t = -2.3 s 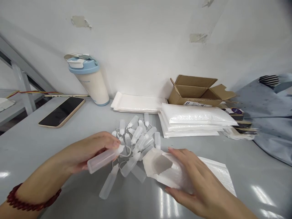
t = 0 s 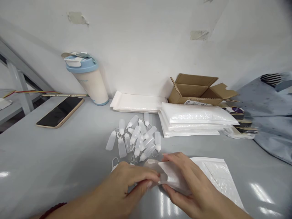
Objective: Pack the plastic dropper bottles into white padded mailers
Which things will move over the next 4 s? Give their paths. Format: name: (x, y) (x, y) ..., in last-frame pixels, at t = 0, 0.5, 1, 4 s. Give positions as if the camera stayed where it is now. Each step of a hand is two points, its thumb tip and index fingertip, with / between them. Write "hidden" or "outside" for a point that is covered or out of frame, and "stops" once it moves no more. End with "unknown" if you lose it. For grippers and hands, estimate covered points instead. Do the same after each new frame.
white padded mailer: (196, 181) (188, 177) (186, 175) (189, 183)
translucent dropper bottle: (158, 178) (154, 174) (153, 173) hidden
translucent dropper bottle: (138, 174) (138, 174) (133, 170) hidden
left hand: (151, 174)/(158, 183) (124, 178)/(132, 185) (122, 168)/(131, 173) (158, 200)/(173, 203)
right hand: (170, 181)/(164, 159) (179, 190)/(162, 152) (183, 189)/(163, 152) (177, 201)/(154, 164)

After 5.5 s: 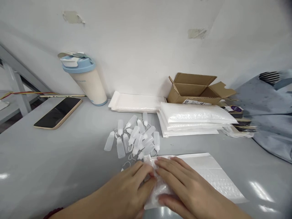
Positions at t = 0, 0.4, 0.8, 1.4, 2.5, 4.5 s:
white padded mailer: (194, 179) (205, 185) hidden (218, 156) (223, 153) (223, 153)
white padded mailer: (137, 102) (137, 102) (137, 102) (137, 102) (139, 101) (177, 142)
right hand: (162, 201)/(155, 171) (186, 204)/(161, 187) (190, 195)/(175, 177) (195, 161)/(191, 161) (185, 163)/(182, 165) (197, 157)/(193, 162)

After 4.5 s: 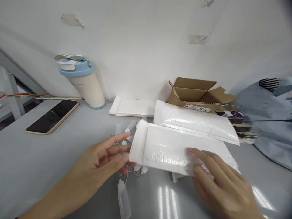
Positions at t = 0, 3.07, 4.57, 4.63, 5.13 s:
white padded mailer: (178, 151) (183, 184) (188, 176) (188, 177) (188, 200)
translucent dropper bottle: hidden (136, 146) (134, 160) (134, 162) hidden
right hand: (199, 167)/(195, 172) (188, 190)/(170, 164) (191, 183)/(177, 157) (190, 184)/(176, 158) (172, 209)/(159, 180)

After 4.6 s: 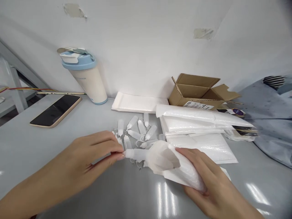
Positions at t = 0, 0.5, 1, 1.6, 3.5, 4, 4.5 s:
white padded mailer: (189, 169) (190, 190) (186, 181) (190, 174) (184, 190) (182, 190) (189, 190)
translucent dropper bottle: hidden (146, 153) (146, 153) (135, 138) hidden hidden hidden
left hand: (117, 152)/(120, 157) (146, 187)/(144, 203) (138, 161)/(140, 160) (128, 148)/(124, 155) (142, 171)/(128, 185) (135, 178)/(123, 192) (137, 186)/(142, 198)
right hand: (191, 177)/(178, 152) (173, 200)/(161, 172) (186, 189)/(170, 162) (193, 185)/(176, 153) (171, 213)/(164, 170) (161, 210)/(150, 196) (164, 212)/(150, 197)

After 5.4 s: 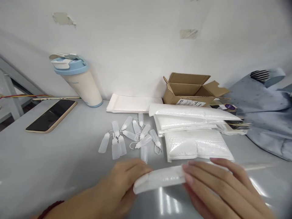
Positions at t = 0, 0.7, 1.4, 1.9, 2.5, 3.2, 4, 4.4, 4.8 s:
white padded mailer: (192, 175) (193, 148) (193, 149) (189, 150) (198, 147) stops
white padded mailer: (134, 104) (134, 104) (134, 104) (134, 104) (134, 104) (134, 104) (135, 102) (133, 83) (169, 176)
left hand: (145, 175)/(153, 182) (176, 147)/(174, 149) (179, 150)/(173, 163) (173, 150)/(167, 163) (148, 118)/(158, 112) (136, 111)/(140, 107) (132, 110)/(131, 107) (113, 96)/(117, 102) (133, 170)/(138, 169)

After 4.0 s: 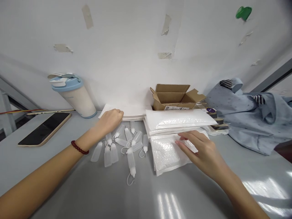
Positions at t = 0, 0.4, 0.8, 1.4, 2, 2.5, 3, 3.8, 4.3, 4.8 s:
white padded mailer: (127, 111) (122, 95) (151, 174) (141, 184) (159, 184) (159, 185) (158, 186) (159, 184) stops
translucent dropper bottle: (131, 162) (131, 162) (131, 162) (131, 162) (131, 162) (131, 162) (119, 150) (136, 181) (137, 178) hidden
translucent dropper bottle: (136, 147) (136, 147) (136, 147) (136, 147) (136, 147) (136, 147) (136, 147) (136, 147) (118, 153) (122, 169)
left hand: (124, 119)/(123, 115) (104, 107)/(108, 112) (121, 173)/(127, 172) (116, 168)/(123, 166) (134, 195)/(132, 193) (124, 169)/(135, 168) (116, 151)/(119, 143) (121, 151)/(122, 151) (109, 145)/(111, 148) (117, 159)/(117, 167)
right hand: (180, 141)/(178, 138) (179, 142)/(177, 138) (171, 163)/(159, 151) (162, 171)/(155, 163) (150, 208)/(134, 189) unknown

